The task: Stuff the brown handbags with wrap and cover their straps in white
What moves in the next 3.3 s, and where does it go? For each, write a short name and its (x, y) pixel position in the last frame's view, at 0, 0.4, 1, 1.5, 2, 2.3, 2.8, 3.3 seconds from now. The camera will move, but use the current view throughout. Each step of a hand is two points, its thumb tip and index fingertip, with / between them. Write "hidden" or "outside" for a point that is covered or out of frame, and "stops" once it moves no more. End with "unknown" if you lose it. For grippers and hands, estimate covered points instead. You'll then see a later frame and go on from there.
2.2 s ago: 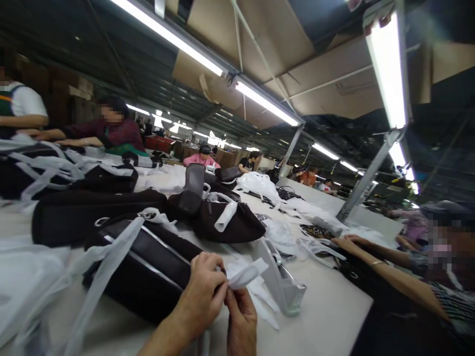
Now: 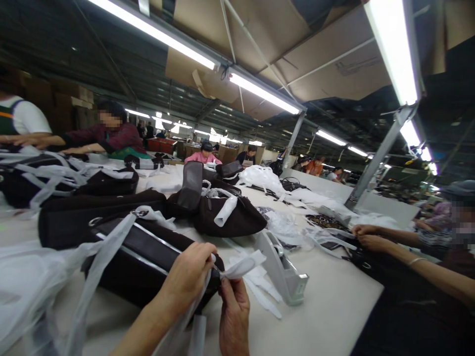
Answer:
dark brown handbag with white-wrapped straps: (147, 262) (152, 263) (158, 264) (159, 260) (152, 262) (150, 260) (144, 259) (144, 262)
left hand: (209, 259)/(218, 259) (218, 278)/(228, 285) (231, 295)/(235, 300) (224, 281)/(232, 286) (219, 275)/(231, 269) (218, 270)/(227, 273) (217, 269)/(223, 278) (211, 272)/(217, 266)
right hand: (225, 279)/(222, 272) (226, 278)/(224, 285) (225, 283)/(223, 284) (235, 279)/(226, 276) (242, 277)/(228, 279) (234, 282)/(227, 276) (225, 275)/(222, 282) (216, 265)/(216, 263)

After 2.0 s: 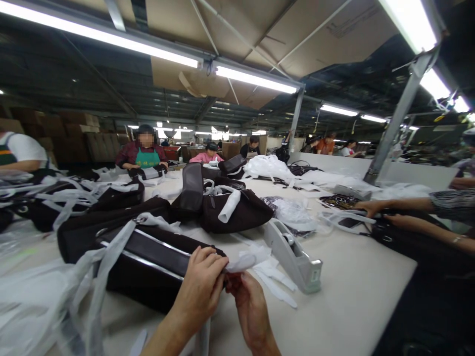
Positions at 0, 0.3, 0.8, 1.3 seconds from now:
left hand: (220, 272)/(232, 265) (219, 267)/(229, 270) (217, 266)/(224, 275) (211, 271)/(217, 264)
right hand: (242, 272)/(230, 276) (234, 278)/(229, 273) (228, 272)/(227, 278) (216, 263)/(217, 261)

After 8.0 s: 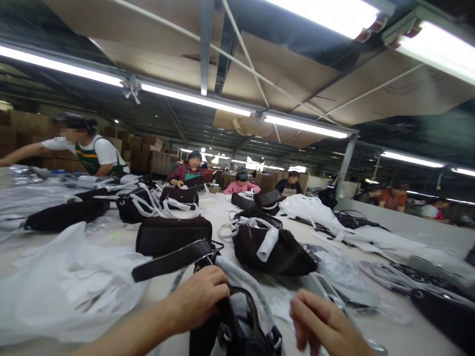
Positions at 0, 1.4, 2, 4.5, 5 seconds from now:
dark brown handbag with white-wrapped straps: (230, 316) (213, 347) (217, 346) outside outside
left hand: (215, 306)/(226, 304) outside/(221, 348) (204, 328)/(209, 319) unknown
right hand: (274, 290)/(282, 314) (238, 287)/(237, 291) (244, 314)/(239, 321) (256, 321)/(252, 324) (263, 300)/(263, 300)

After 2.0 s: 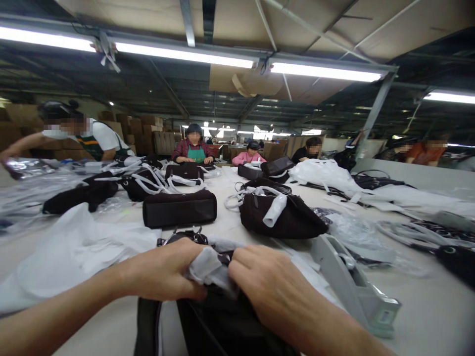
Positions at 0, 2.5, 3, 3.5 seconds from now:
dark brown handbag with white-wrapped straps: (212, 311) (234, 334) (238, 314) (242, 307)
right hand: (243, 280)/(237, 286) (256, 284)/(252, 288) (265, 264)/(265, 264) (270, 265)/(270, 267)

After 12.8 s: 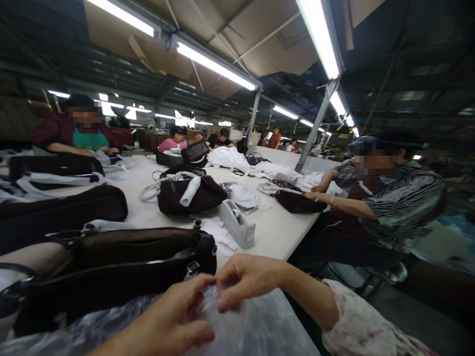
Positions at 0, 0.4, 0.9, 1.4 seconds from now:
clear air-cushion wrap: (234, 328) (213, 326) (227, 317) (238, 311)
left hand: (207, 342)/(226, 305) (173, 323)/(164, 339) unknown
right hand: (221, 321)/(228, 310) (248, 302)/(250, 297) (250, 293)/(249, 289) (236, 291)/(243, 295)

